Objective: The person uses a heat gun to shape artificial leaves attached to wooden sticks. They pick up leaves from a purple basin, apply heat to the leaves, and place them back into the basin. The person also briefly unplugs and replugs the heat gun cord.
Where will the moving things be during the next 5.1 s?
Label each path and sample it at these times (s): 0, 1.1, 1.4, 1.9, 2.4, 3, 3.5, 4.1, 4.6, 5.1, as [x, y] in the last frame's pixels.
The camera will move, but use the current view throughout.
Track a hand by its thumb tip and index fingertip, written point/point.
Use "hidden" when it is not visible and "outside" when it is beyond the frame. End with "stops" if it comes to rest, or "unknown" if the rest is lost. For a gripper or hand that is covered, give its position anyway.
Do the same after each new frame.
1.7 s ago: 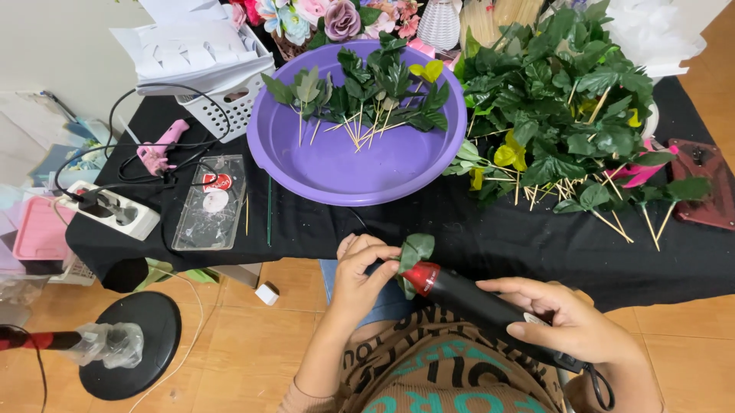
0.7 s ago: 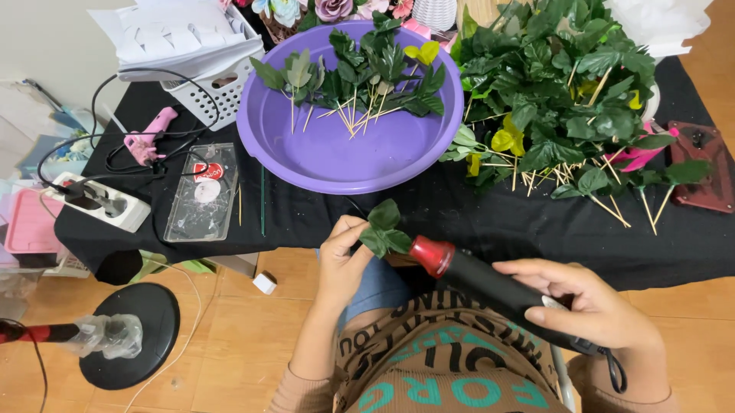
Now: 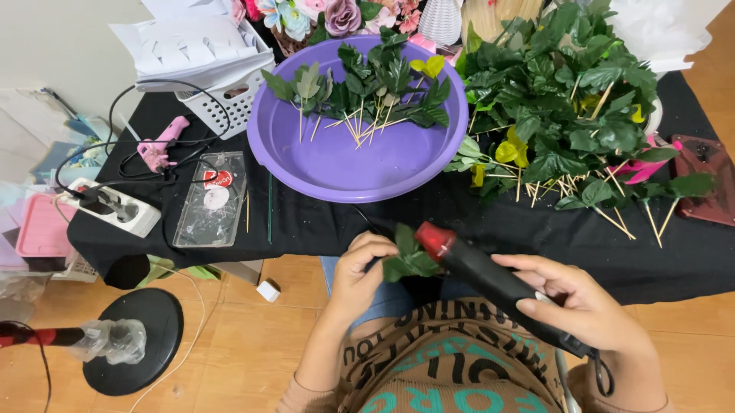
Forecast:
black and red heat gun: [496, 285] [512, 287] [511, 282] [505, 264] [497, 238] [497, 246] [504, 247] [562, 255] [591, 255] [589, 257]
dark green leaf sprig on a stick: [407, 257] [361, 215] [319, 124] [370, 86] [359, 85] stops
left hand: [386, 259]/[398, 257] [362, 228]/[353, 224] [317, 170]/[318, 143] [368, 104]/[367, 100] [354, 108]/[360, 99] [351, 106]/[357, 100] [356, 124]/[356, 111] [445, 187]/[449, 182] [515, 166]/[510, 163] [517, 161]/[505, 162]
right hand: [520, 302]/[495, 260] [540, 300]/[515, 256] [541, 300]/[515, 257] [536, 279]/[511, 242] [538, 256]/[506, 228] [536, 258]/[505, 233] [538, 261]/[508, 232] [595, 277]/[570, 235] [622, 279]/[599, 233] [623, 278]/[598, 232]

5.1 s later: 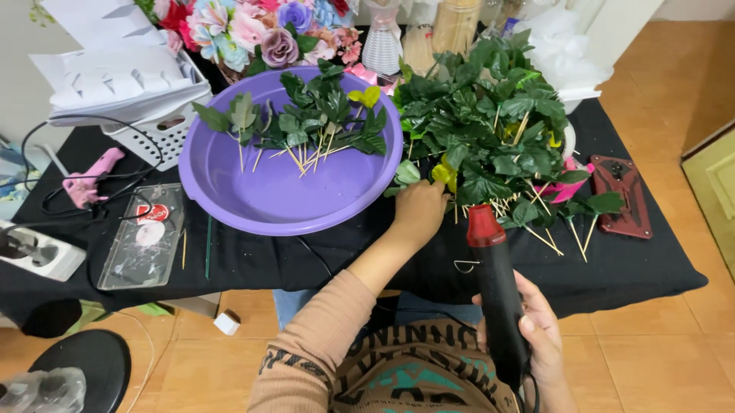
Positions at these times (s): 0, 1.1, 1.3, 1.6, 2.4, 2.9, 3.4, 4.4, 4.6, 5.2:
black and red heat gun: [498, 298] [508, 296] [517, 293] [515, 296] [433, 329] [431, 327] [435, 317] [436, 320] [431, 317] [439, 309]
light green leaf sprig on a stick: [407, 176] [433, 153] [455, 183] [404, 215] [393, 265] [388, 266] [375, 238] [364, 251] [367, 247] [372, 246]
left hand: [447, 196]/[437, 197] [439, 200]/[434, 200] [435, 220]/[432, 204] [379, 245]/[384, 239] [345, 276]/[353, 270] [348, 282]/[352, 276] [350, 258]/[354, 244] [331, 262]/[339, 261] [337, 262]/[346, 265] [351, 272]/[359, 273]
right hand: [525, 320]/[508, 271] [535, 322]/[517, 272] [543, 322]/[528, 270] [540, 326]/[524, 271] [456, 352]/[442, 306] [450, 349]/[436, 302] [451, 342]/[435, 289] [453, 335]/[432, 287] [447, 335]/[425, 287] [455, 327]/[435, 280]

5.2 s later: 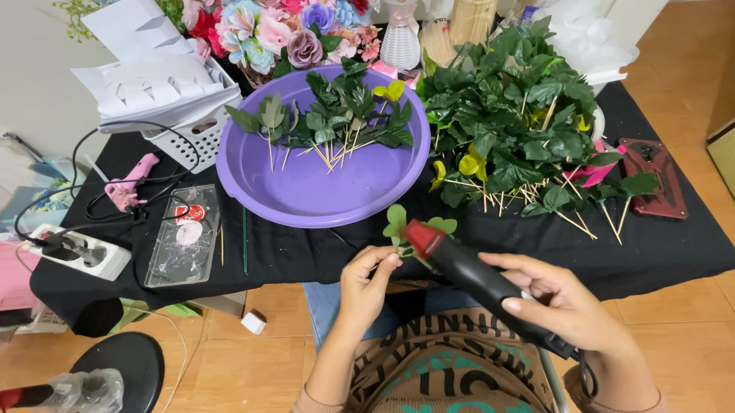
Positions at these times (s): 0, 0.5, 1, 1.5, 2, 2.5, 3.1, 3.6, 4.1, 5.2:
black and red heat gun: [487, 286] [492, 283] [482, 299] [484, 302] [478, 303] [478, 302] [479, 301] [492, 286] [496, 282] [478, 296]
light green leaf sprig on a stick: [408, 233] [403, 236] [406, 254] [410, 266] [406, 264] [414, 247] [413, 245] [405, 233] [399, 245] [399, 255]
left hand: [394, 256]/[401, 257] [382, 255]/[385, 235] [383, 265]/[395, 259] [387, 276]/[402, 252] [384, 273]/[398, 248] [385, 276]/[400, 248] [379, 272]/[396, 245] [383, 263]/[372, 229] [365, 254]/[371, 244] [369, 258]/[374, 253]
right hand: [505, 302]/[481, 259] [512, 300]/[489, 258] [505, 321]/[480, 275] [501, 322]/[477, 278] [496, 323]/[475, 277] [500, 323]/[478, 277] [506, 324]/[482, 278] [515, 309]/[494, 264] [516, 302]/[498, 257] [501, 320]/[477, 273]

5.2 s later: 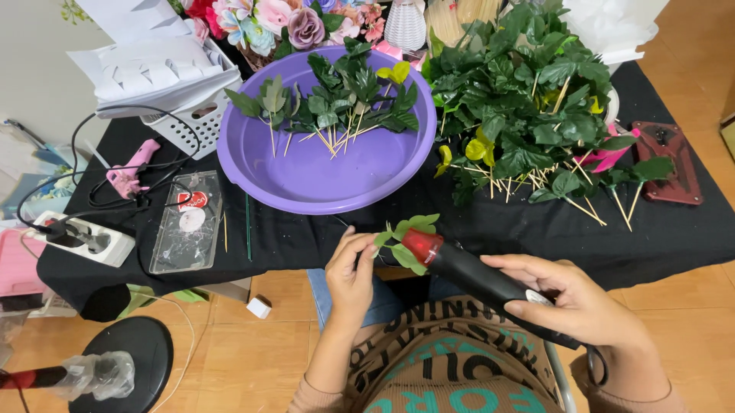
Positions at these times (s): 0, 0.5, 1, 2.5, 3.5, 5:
black and red heat gun: [485, 283] [485, 287] [493, 286] [492, 278] [493, 281] [504, 274]
light green leaf sprig on a stick: [403, 241] [413, 245] [411, 254] [405, 243] [417, 256] [393, 237]
left hand: [373, 244]/[378, 239] [379, 244]/[384, 245] [381, 245]/[388, 249] [388, 249]/[395, 251] [387, 249]/[391, 254] [365, 245]/[366, 245]
right hand: [508, 307]/[484, 259] [506, 306]/[477, 263] [507, 302]/[474, 260] [513, 292]/[478, 253] [511, 293]/[478, 254] [527, 293]/[496, 251]

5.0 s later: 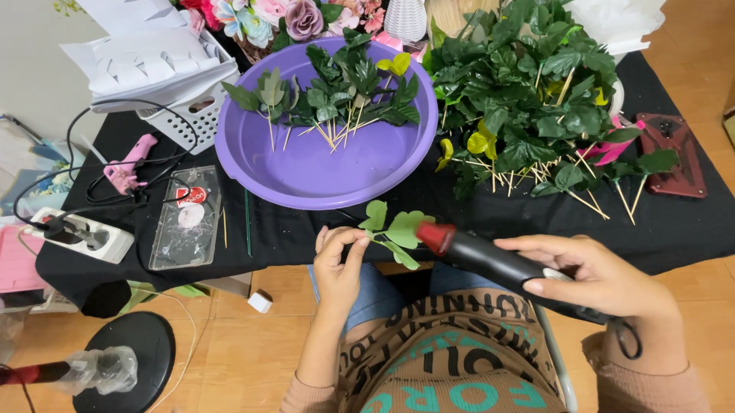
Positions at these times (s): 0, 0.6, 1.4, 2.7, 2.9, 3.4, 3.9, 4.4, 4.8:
black and red heat gun: [505, 268] [497, 255] [460, 266] [469, 239] [469, 233] [417, 223] [407, 214] [404, 206] [398, 193]
light green leaf sprig on a stick: [393, 232] [359, 204] [367, 204] [385, 199] [354, 220] stops
purple plastic basin: [326, 125] [326, 125] [326, 125] [326, 125] [326, 125] [326, 125] [326, 125] [326, 125] [344, 120]
left hand: [365, 240]/[366, 240] [352, 233]/[349, 223] [375, 237]/[372, 226] [376, 220]/[371, 230] [268, 213]/[269, 233] [296, 192]/[272, 165] [284, 171]/[288, 171] [316, 200]/[300, 196] [274, 173]/[278, 174]
right hand: [529, 287]/[497, 246] [517, 276]/[501, 231] [477, 282]/[461, 240] [494, 260]/[478, 212] [495, 257]/[479, 205] [436, 244]/[424, 197] [423, 232]/[415, 188] [422, 229]/[413, 183] [416, 211]/[406, 171]

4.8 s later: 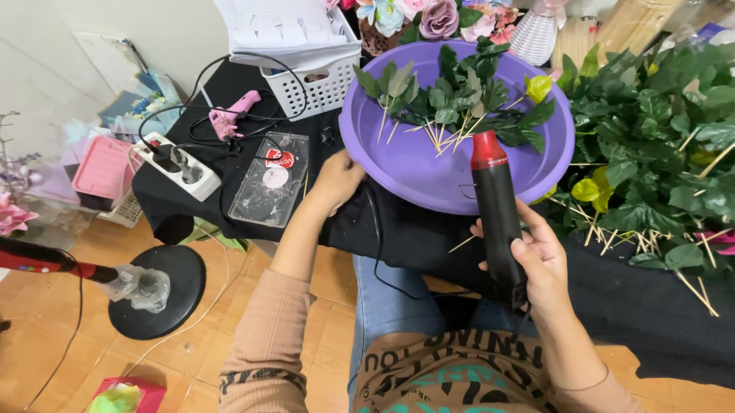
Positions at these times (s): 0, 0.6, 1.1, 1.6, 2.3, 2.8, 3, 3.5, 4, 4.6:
black and red heat gun: [500, 218] [502, 209] [512, 220] [513, 231] [505, 248] [453, 238] [437, 242] [478, 234] [504, 238] [471, 242]
purple plastic basin: [457, 128] [442, 131] [457, 133] stops
black power plug with cord: hidden hidden [289, 202] [300, 175] [315, 136] [179, 232] [157, 222] [175, 159] stops
left hand: [366, 160]/[367, 161] [340, 163]/[342, 156] [292, 205]/[293, 212] [332, 140]/[328, 137] [312, 152]/[315, 140] [185, 241]/[182, 237] [168, 230]/[171, 230] [193, 173]/[185, 179] [195, 166]/[189, 179] [198, 164]/[185, 170]
right hand: [516, 242]/[513, 198] [519, 235]/[521, 193] [526, 239]/[523, 201] [526, 251]/[527, 211] [531, 286]/[516, 228] [477, 275]/[454, 220] [459, 275]/[442, 221] [498, 268]/[476, 218] [525, 268]/[502, 219] [492, 269]/[481, 217]

